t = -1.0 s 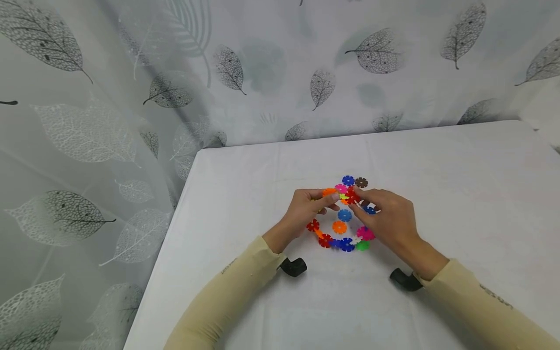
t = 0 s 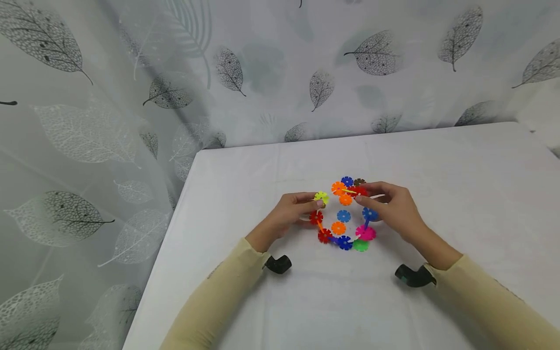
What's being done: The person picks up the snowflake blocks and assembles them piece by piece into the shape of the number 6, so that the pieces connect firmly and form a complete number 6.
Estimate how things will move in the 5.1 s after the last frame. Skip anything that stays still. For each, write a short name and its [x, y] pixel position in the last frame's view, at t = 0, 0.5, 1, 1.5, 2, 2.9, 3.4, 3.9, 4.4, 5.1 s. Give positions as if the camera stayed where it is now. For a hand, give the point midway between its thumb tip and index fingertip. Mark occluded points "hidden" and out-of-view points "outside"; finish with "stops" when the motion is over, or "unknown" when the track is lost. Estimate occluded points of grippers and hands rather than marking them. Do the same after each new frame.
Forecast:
ring of multicolored snowflake blocks: [343, 216] [335, 215] [331, 214] [329, 211] [328, 211] [333, 212] [334, 212] [339, 210] [343, 212] [344, 212]
pink snowflake block: [369, 233] [369, 233] [369, 233] [369, 233] [369, 233] [369, 238] [363, 211] [358, 188] [345, 189] [342, 188]
left hand: [324, 201] [318, 204] [313, 202] [309, 199] [308, 200] [312, 197] [314, 197] [318, 196] [324, 200] [328, 201]
right hand: [362, 192] [359, 196] [379, 182] [374, 210] [370, 235] [372, 236] [365, 210] [360, 187] [348, 190] [342, 189]

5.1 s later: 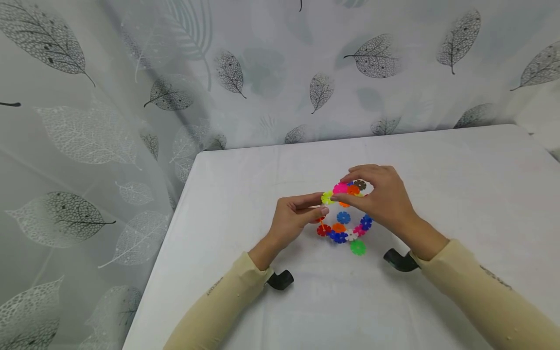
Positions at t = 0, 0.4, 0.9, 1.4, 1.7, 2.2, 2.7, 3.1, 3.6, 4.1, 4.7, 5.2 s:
ring of multicolored snowflake blocks: [344, 214] [343, 215] [345, 215] [348, 216] [348, 216] [337, 212] [328, 202] [325, 199] [326, 199] [328, 201] [335, 210] [344, 219]
pink snowflake block: [341, 190] [338, 189] [338, 190] [338, 192] [340, 191] [317, 184] [303, 178] [298, 178] [299, 180] [304, 180] [314, 186] [325, 194]
green snowflake block: [358, 248] [358, 248] [358, 248] [358, 248] [358, 248] [358, 248] [358, 248] [358, 248] [358, 247] [350, 261] [341, 213] [336, 182]
left hand: [328, 203] [326, 204] [327, 203] [328, 204] [329, 203] [314, 194] [307, 191] [304, 191] [305, 190] [308, 192] [317, 198] [326, 204]
right hand: [342, 190] [339, 190] [339, 189] [339, 193] [341, 189] [390, 145] [394, 161] [366, 225] [359, 249] [352, 257] [345, 211] [343, 180]

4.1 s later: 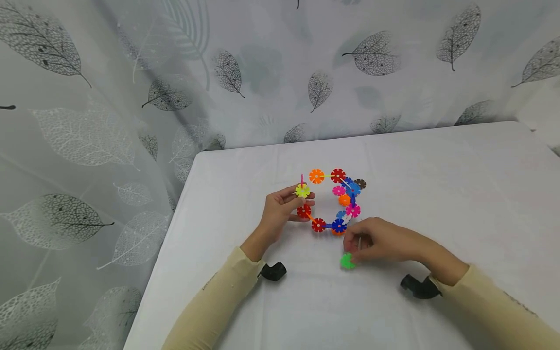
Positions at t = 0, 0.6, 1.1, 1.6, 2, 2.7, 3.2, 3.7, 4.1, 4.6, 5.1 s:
ring of multicolored snowflake blocks: [327, 200] [334, 210] [343, 218] [343, 219] [343, 219] [342, 220] [341, 220] [340, 221] [342, 223] stops
pink snowflake block: [303, 180] [313, 185] [324, 193] [327, 195] [326, 195] [327, 196] stops
green snowflake block: [348, 262] [339, 213] [334, 181] [331, 183] [331, 184] [332, 186] [329, 187] stops
left hand: [307, 191] [315, 197] [325, 204] [327, 206] [327, 206] [329, 206] stops
right hand: [351, 257] [344, 211] [342, 179] [338, 181] [339, 182] [339, 184] [337, 185] [336, 187] [336, 188] stops

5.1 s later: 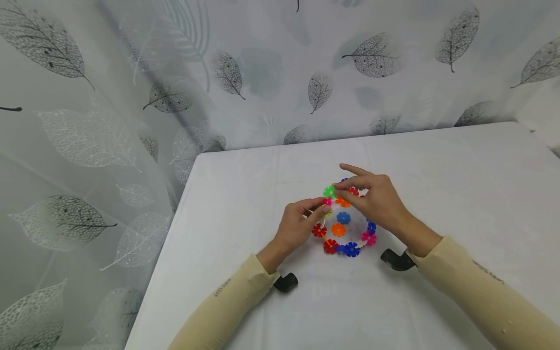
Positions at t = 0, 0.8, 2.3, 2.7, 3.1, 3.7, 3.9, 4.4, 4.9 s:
ring of multicolored snowflake blocks: [344, 224] [349, 226] [332, 225] [333, 227] [333, 227] [338, 230] [339, 231] stops
pink snowflake block: [328, 201] [326, 204] [313, 201] [316, 202] [317, 201] [323, 203] [324, 204] [327, 205] [328, 207]
green snowflake block: [330, 193] [327, 195] [312, 191] [314, 192] [314, 192] [323, 192] [324, 194] [327, 195] [328, 196]
brown snowflake block: hidden hidden [358, 184] [363, 190] [360, 189] [343, 181] [338, 181] [333, 182] [332, 183]
left hand: [332, 204] [331, 203] [313, 192] [315, 194] [315, 193] [322, 193] [324, 194] [326, 196] [327, 197]
right hand: [339, 191] [352, 167] [361, 184] [365, 191] [364, 186] [349, 178] [344, 178] [340, 178] [339, 180]

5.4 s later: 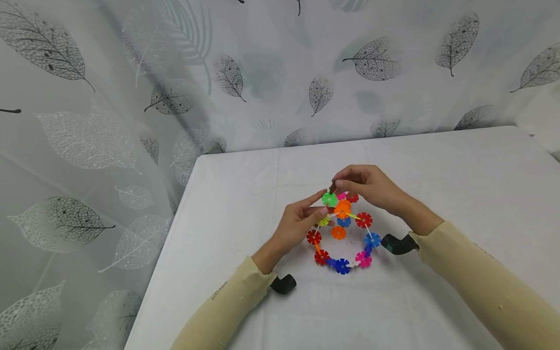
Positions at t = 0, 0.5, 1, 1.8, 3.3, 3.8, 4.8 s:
ring of multicolored snowflake blocks: [342, 237] [342, 238] [342, 237] [342, 239] [343, 240] [342, 240] [339, 249]
brown snowflake block: [333, 188] [335, 191] [336, 192] [336, 195] [340, 196] [339, 196] [334, 200]
right hand: [337, 184] [337, 186] [338, 187] [339, 191] [345, 190] [344, 194] [341, 189]

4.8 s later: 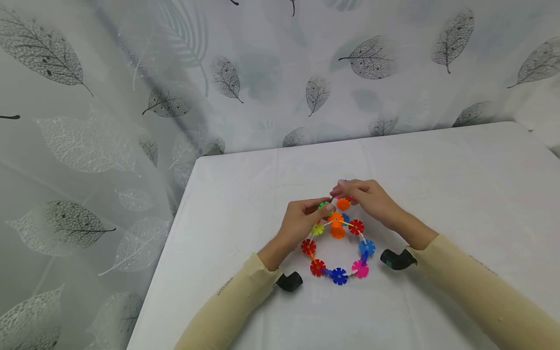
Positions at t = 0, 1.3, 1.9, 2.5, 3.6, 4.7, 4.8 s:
green snowflake block: [324, 206] [319, 215] [317, 215] [321, 215] stops
brown snowflake block: [332, 199] [317, 199] [315, 200] [318, 199] [322, 201] [322, 203] hidden
orange snowflake block: [343, 204] [342, 204] [343, 209] [332, 192] [325, 189] [323, 193] [322, 195]
left hand: [334, 203] [322, 202] [320, 202] [324, 201] [326, 202] stops
right hand: [338, 188] [345, 201] [347, 209] [336, 189] [331, 187] stops

